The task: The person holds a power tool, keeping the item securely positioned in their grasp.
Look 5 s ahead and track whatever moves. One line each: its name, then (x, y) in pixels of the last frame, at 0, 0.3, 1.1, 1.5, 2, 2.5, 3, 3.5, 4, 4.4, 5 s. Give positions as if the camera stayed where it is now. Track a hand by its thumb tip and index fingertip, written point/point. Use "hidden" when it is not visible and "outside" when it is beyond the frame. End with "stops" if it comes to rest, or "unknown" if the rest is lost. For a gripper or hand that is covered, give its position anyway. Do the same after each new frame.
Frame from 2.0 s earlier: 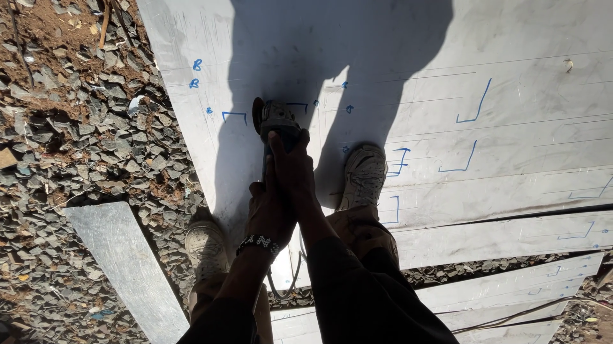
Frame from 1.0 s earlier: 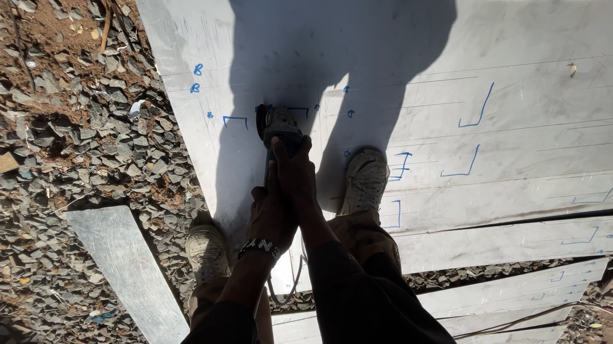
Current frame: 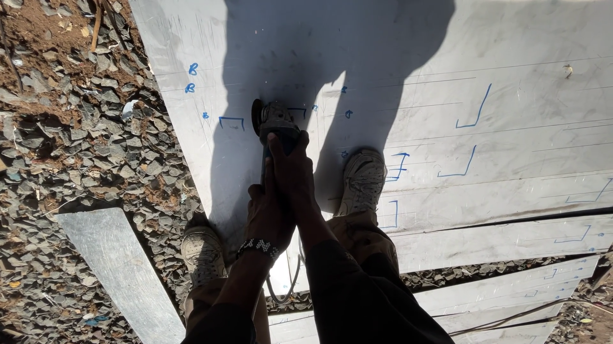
blue corded angle grinder: (280, 141) (279, 140) (279, 137) (274, 136) (274, 137) (273, 136) (273, 138) (273, 135) (272, 134) (275, 166) (234, 278)
left hand: (293, 210)/(267, 160) (291, 211)/(266, 159) (292, 208)/(265, 156) (288, 208)/(262, 155) (287, 214)/(260, 156) (285, 211)/(260, 154) (286, 211)/(262, 156) (282, 210)/(270, 160) (284, 209)/(259, 153) (284, 240)/(261, 184) outside/(215, 295)
right hand: (269, 134)/(297, 133) (268, 133)/(298, 130) (267, 130)/(299, 128) (262, 128)/(296, 127) (262, 129)/(295, 128) (261, 130)/(295, 127) (263, 131)/(292, 130) (260, 128)/(296, 126) (260, 126)/(296, 124) (264, 159)/(294, 158) (226, 259)/(268, 245)

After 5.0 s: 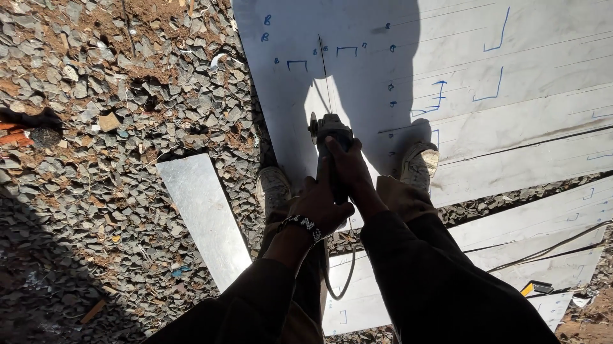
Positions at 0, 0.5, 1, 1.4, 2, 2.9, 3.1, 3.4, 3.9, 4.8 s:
blue corded angle grinder: (334, 149) (364, 240) (382, 296) (334, 307) (324, 299) (335, 291) (327, 288) (325, 281) (325, 277) (324, 272)
left hand: (353, 210)/(325, 157) (380, 269)/(354, 262) (409, 331)/(383, 315) (348, 341)/(335, 325) (331, 333)/(318, 315) (343, 318)/(327, 302) (333, 314)/(319, 298) (329, 309)/(319, 292) (327, 304)/(318, 286) (327, 300)/(318, 283)
right hand: (326, 138)/(347, 142) (363, 226)/(377, 216) (379, 284)/(388, 270) (333, 299)/(339, 291) (318, 291)/(337, 279) (329, 284)/(342, 270) (323, 281)/(337, 268) (321, 274)/(337, 266) (320, 268)/(336, 260) (321, 265)/(335, 259)

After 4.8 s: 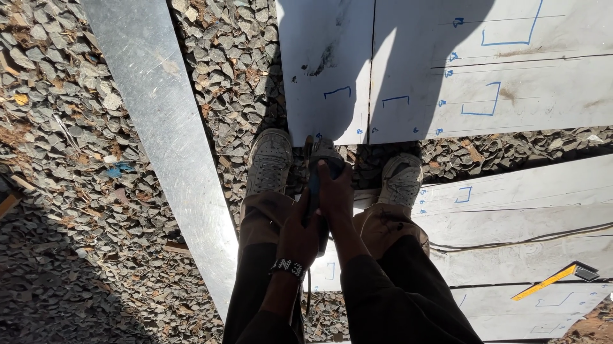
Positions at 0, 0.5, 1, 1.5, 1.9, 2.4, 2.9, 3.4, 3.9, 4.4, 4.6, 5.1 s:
blue corded angle grinder: (322, 174) (324, 168) (325, 166) (324, 166) (324, 160) (326, 177) (327, 171) (328, 171) (327, 159) (330, 156) stops
left hand: (320, 210)/(310, 188) (327, 234)/(307, 183) (322, 234)/(307, 183) (323, 234)/(304, 182) (326, 228)/(304, 174) (334, 240)/(310, 190) (333, 231)/(309, 191) (335, 233)/(312, 190) (332, 227)/(310, 177) stops
right hand: (318, 160)/(340, 164) (318, 158)/(339, 164) (320, 156)/(341, 160) (317, 156)/(341, 160) (319, 150)/(341, 152) (324, 169)/(340, 172) (324, 165)/(337, 166) (322, 164)/(342, 164) (321, 150)/(342, 150) (323, 146)/(346, 145) stops

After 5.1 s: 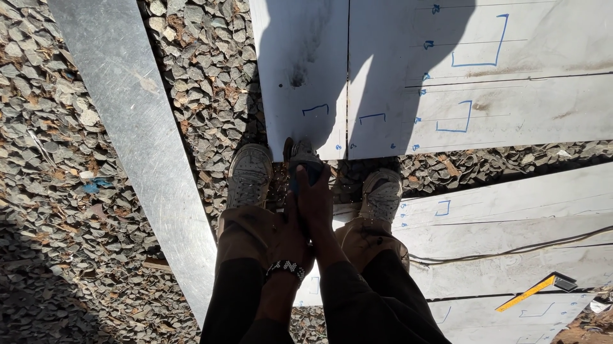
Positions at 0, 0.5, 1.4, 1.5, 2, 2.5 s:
blue corded angle grinder: (305, 174) (305, 170) (299, 186) (295, 186) (293, 186) (297, 177)
left hand: (309, 243)/(288, 193) (308, 238)/(286, 190) (321, 255)/(280, 204) (319, 250)/(284, 206) (312, 247)/(278, 196) (314, 237)/(285, 187)
right hand: (299, 167)/(320, 164) (298, 162)/(319, 160) (296, 174)/(320, 169) (290, 173)/(315, 168) (285, 171)/(313, 175) (290, 162)/(316, 166)

